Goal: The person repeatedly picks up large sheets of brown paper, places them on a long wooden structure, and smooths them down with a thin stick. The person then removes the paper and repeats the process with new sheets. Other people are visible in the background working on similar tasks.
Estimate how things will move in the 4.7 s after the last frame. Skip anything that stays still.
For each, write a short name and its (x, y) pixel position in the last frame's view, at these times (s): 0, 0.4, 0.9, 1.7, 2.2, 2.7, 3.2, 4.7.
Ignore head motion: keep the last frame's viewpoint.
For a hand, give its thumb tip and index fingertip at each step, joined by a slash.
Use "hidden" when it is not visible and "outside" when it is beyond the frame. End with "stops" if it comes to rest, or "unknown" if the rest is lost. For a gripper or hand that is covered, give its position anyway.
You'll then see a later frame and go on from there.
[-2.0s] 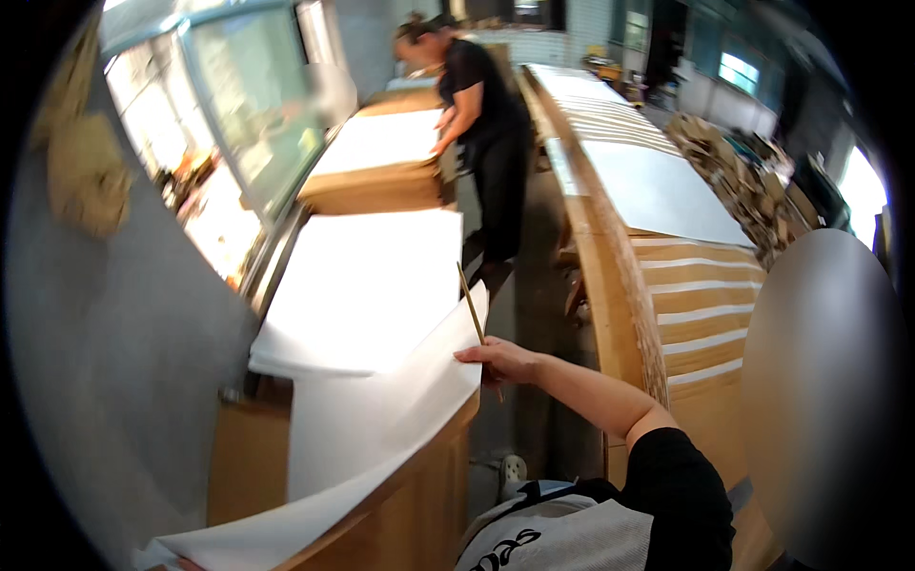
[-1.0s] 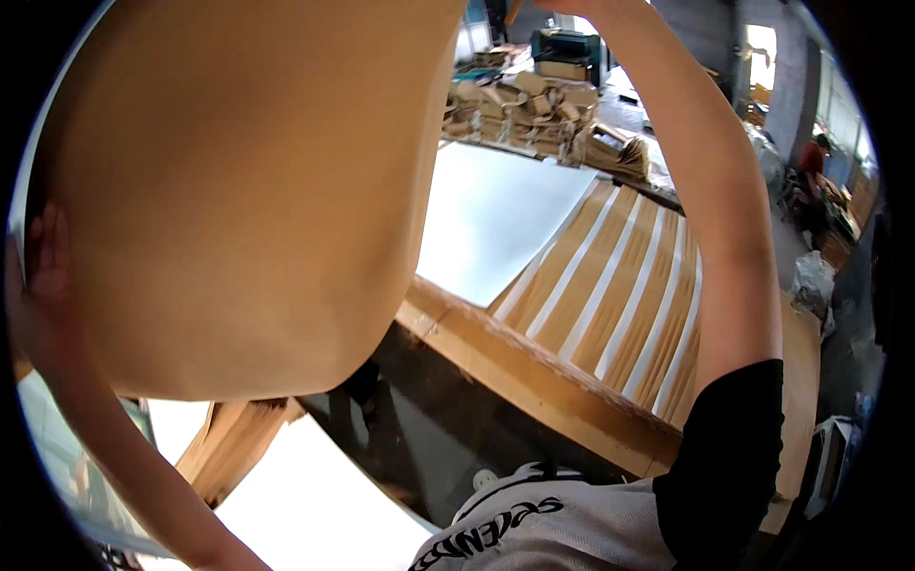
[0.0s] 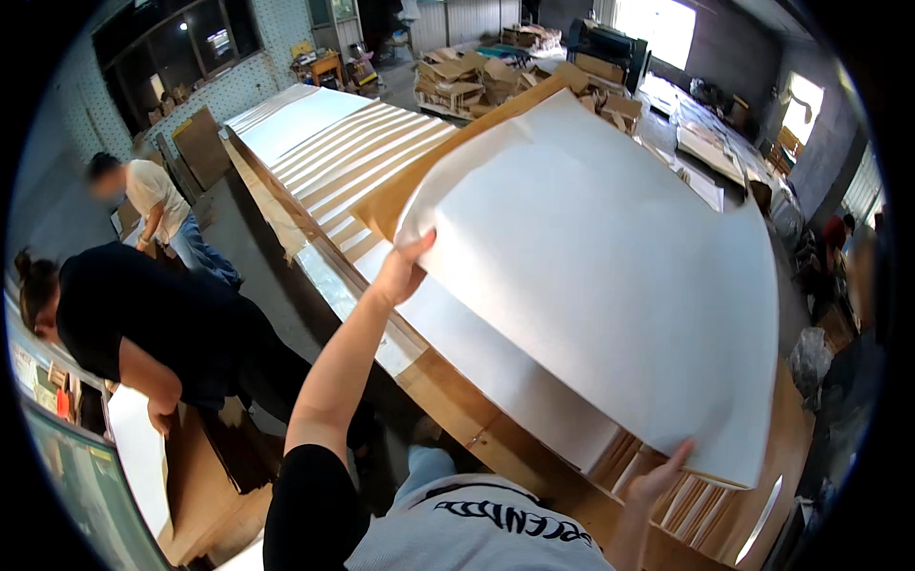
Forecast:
white sheet with brown paper backing: (600, 278) (556, 316) (549, 314) (552, 313) (538, 310) (538, 311) (538, 320) (549, 336)
thin wooden stick: (646, 479) (597, 477) (595, 473) (594, 474) (590, 474) (588, 478) (584, 470) (580, 466)
left hand: (433, 232)/(443, 227) (424, 311)/(432, 316) (414, 316)/(423, 318) (438, 257)/(434, 237) (389, 299)/(384, 278) (374, 292)/(355, 282) (374, 291)/(374, 294) (410, 339)/(410, 329)
right hand: (692, 445)/(692, 433) (596, 458)/(591, 454) (592, 456)/(589, 457) (592, 455)/(589, 456) (589, 453)/(584, 454) (584, 460)/(578, 462) (582, 450)/(574, 454) (567, 453)/(552, 472)

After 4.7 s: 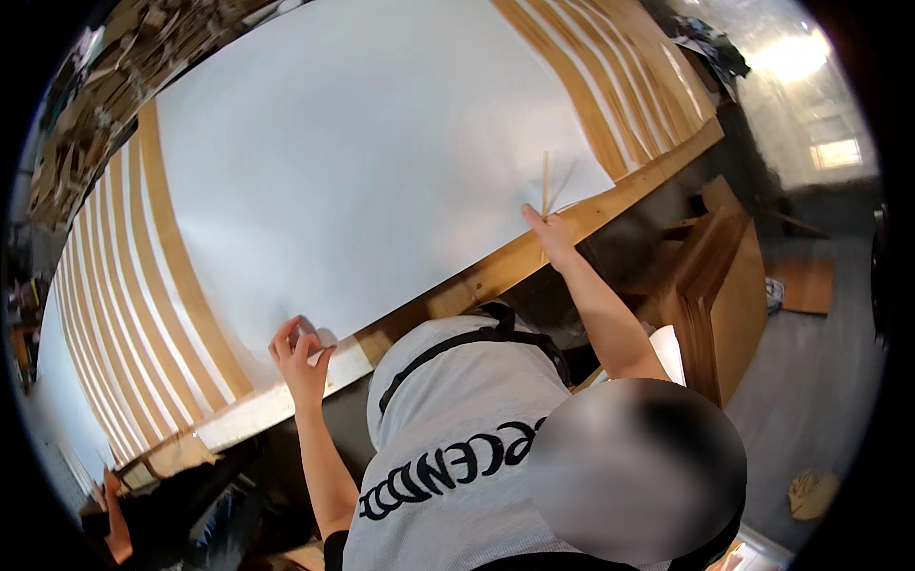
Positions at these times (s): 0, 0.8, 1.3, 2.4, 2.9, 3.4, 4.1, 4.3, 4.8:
thin wooden stick: (545, 204) (577, 212) (576, 246) hidden hidden hidden (189, 137) (193, 149) (193, 125)
left hand: (327, 349)/(317, 349) (330, 348)/(318, 349) (309, 356)/(304, 348) (301, 357)/(311, 353) (307, 352)/(314, 346) (342, 356)/(356, 350) (288, 303)/(262, 287) (290, 303)/(269, 285) (292, 316)/(269, 300)
right hand: (526, 211)/(534, 233) (567, 204)/(559, 217) (568, 202)/(560, 208) unknown

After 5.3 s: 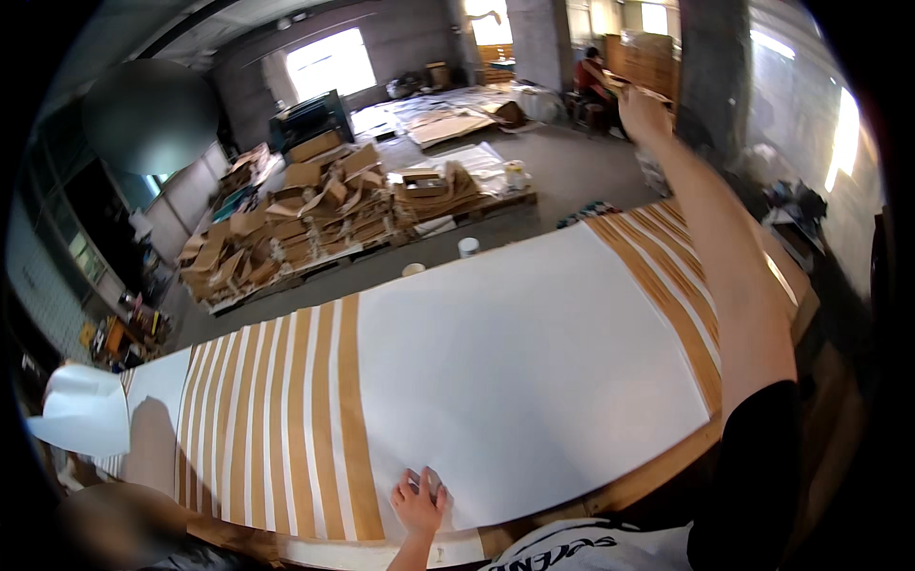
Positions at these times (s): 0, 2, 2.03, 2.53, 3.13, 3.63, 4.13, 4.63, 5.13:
thin wooden stick: (615, 89) (798, 443) (802, 440) (841, 398) (832, 455) (824, 442) hidden hidden hidden
left hand: (441, 489)/(426, 473) (791, 410)/(786, 415) (794, 406)/(789, 411) (815, 367)/(811, 371) (828, 375)/(823, 378) (840, 383)/(839, 384) (839, 401)/(838, 399) (840, 390)/(839, 384) (836, 383)/(839, 385)
right hand: (621, 97)/(628, 97) (799, 459)/(793, 464) (802, 456)/(796, 461) (840, 409)/(837, 412) (832, 453)/(826, 456) (827, 439)/(821, 444) (804, 505)/(801, 507) unknown

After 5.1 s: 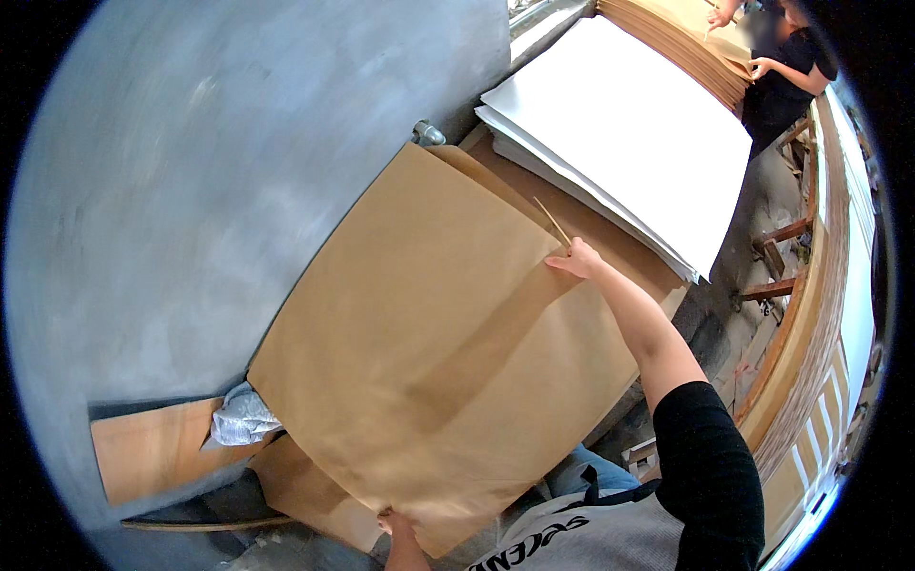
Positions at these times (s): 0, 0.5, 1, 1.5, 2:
thin wooden stick: (555, 226) (559, 221) (580, 240) (565, 303) (384, 495)
large brown paper sheet: (436, 343) (432, 345) (435, 357) (409, 400) (401, 433)
left hand: (409, 517)/(388, 512) (391, 510)/(382, 514) (386, 513)/(377, 515) (395, 504)/(385, 509) (406, 526)/(393, 523)
right hand: (546, 264)/(572, 253) (549, 264)/(575, 257) (568, 283)/(594, 276) (566, 322)/(574, 320) (415, 491)/(401, 487)

